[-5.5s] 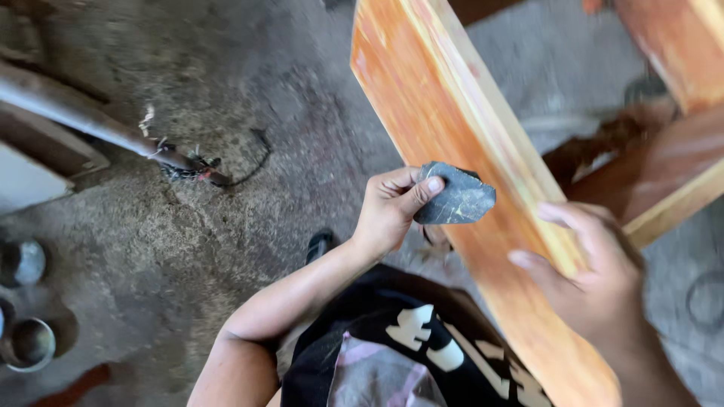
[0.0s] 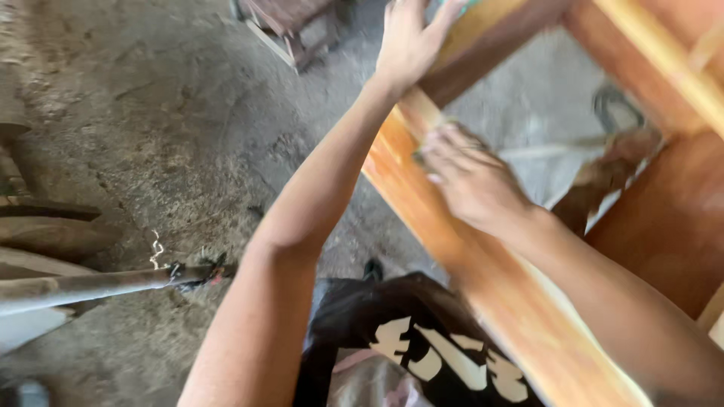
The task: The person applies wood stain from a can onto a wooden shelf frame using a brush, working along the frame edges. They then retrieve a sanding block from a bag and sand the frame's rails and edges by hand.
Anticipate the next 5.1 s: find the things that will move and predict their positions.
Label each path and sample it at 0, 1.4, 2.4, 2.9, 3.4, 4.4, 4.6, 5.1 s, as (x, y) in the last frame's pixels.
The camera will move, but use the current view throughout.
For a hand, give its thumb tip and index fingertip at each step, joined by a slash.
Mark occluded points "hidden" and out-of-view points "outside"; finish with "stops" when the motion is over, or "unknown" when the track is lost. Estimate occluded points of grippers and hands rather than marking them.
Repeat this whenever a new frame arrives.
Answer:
folded gray sandpaper: (447, 145) (449, 129) (414, 78) (421, 86) (488, 57) outside (521, 9) (537, 2)
left hand: outside (359, 120)/(356, 110) (358, 67)/(381, 67) (359, 62)/(394, 64) (391, 14)/(395, 14) (487, 32)/outside (490, 37)/outside (491, 42)/outside
right hand: (448, 182)/(444, 154) (438, 136)/(427, 107) (402, 110)/(393, 81) (425, 102)/(414, 73) (484, 81)/(475, 66) outside outside (522, 10)/(526, 1)

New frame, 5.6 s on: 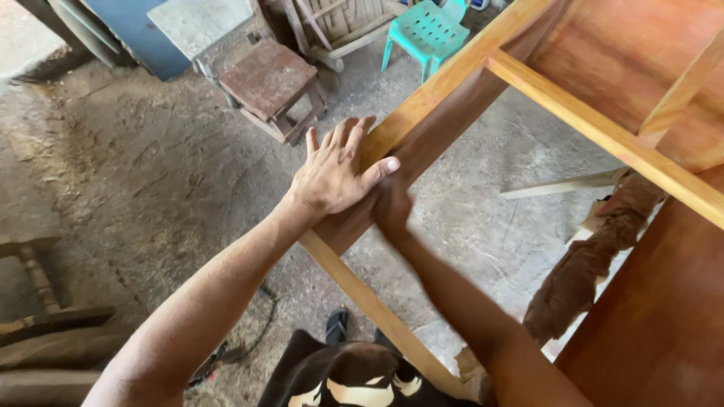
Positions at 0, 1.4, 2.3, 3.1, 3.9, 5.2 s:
folded gray sandpaper: hidden hidden (460, 97) (422, 144) (400, 200) (477, 359)
left hand: (396, 164)/(368, 117) (392, 166)/(365, 120) (404, 169)/(370, 112) (422, 165)/(396, 101) (427, 158)/(400, 93) (425, 217)/(429, 167)
right hand: (419, 130)/(425, 121) (410, 149)/(408, 139) (455, 102)/(451, 96) (459, 110)/(461, 99) (436, 146)/(433, 153) (465, 386)/(475, 354)

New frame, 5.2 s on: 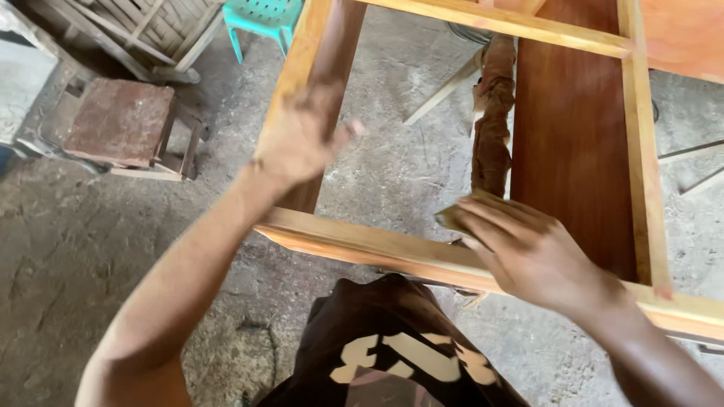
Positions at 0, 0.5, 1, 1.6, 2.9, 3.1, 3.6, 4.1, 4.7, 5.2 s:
folded gray sandpaper: (462, 216) (474, 271) (607, 280) (711, 308) outside outside (538, 279) (538, 247) (615, 288) (646, 286)
left hand: (363, 137)/(341, 97) (379, 263)/(347, 237) (369, 232)/(329, 230) (514, 281)/(489, 247) (604, 347)/(593, 300) outside/(695, 377) (541, 287)/(561, 265) (548, 262)/(559, 243) (626, 303)/(633, 276) (615, 298)/(615, 278)
right hand: (464, 241)/(458, 214) (478, 280)/(480, 263) (603, 312)/(593, 281) (687, 313)/(672, 293) outside outside (716, 258)/(715, 247) (682, 249)/(679, 233) (684, 248)/(683, 233) (686, 249)/(684, 234)

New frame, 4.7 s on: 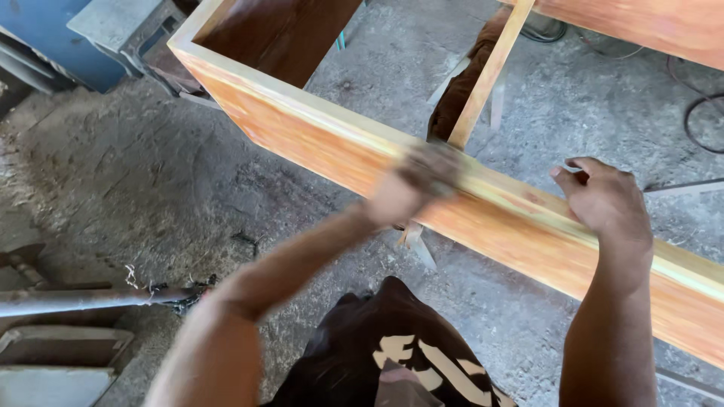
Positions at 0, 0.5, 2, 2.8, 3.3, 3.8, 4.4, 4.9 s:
folded gray sandpaper: (439, 167) (492, 190) (388, 136) (434, 145) (292, 80) (194, 81) (255, 85) (173, 51)
left hand: (445, 182)/(460, 161) (460, 196)/(468, 180) (386, 153)/(403, 137) (381, 137)/(383, 123) (297, 96)/(296, 74) (230, 79)/(215, 64) (245, 75)/(231, 62) (203, 62)/(198, 53)
right hand: (554, 171)/(570, 166) (555, 172)/(570, 166) (563, 179)/(576, 172) (593, 183)/(598, 185) unknown

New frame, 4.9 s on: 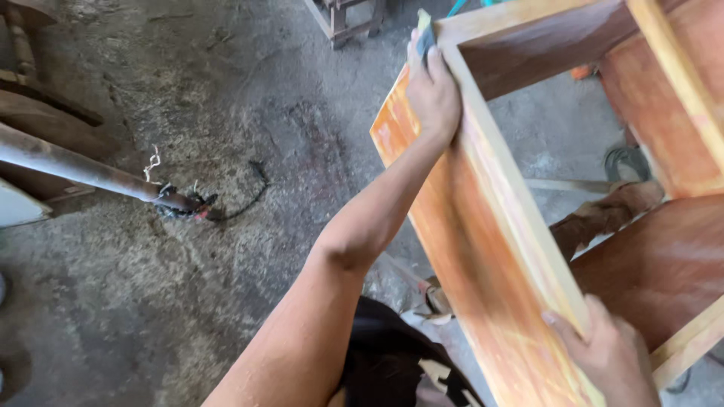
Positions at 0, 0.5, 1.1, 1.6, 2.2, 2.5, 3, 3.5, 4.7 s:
folded gray sandpaper: (423, 36) (470, 152) (435, 72) (455, 101) (473, 143) (467, 126) (463, 95) (414, 44) (489, 289)
left hand: (445, 78)/(441, 56) (466, 131)/(456, 102) (451, 89)/(442, 69) (461, 107)/(456, 79) (470, 111)/(461, 82) (465, 108)/(460, 84) (468, 104)/(463, 83) (443, 76)/(443, 70) (476, 278)/(482, 278)
right hand: (551, 316)/(581, 306) (555, 321)/(575, 307) (557, 318)/(581, 310) (557, 318)/(578, 305) (550, 314)/(578, 305) (548, 315)/(577, 309) (547, 318)/(582, 303) (548, 318)/(577, 304) (559, 349)/(578, 326)

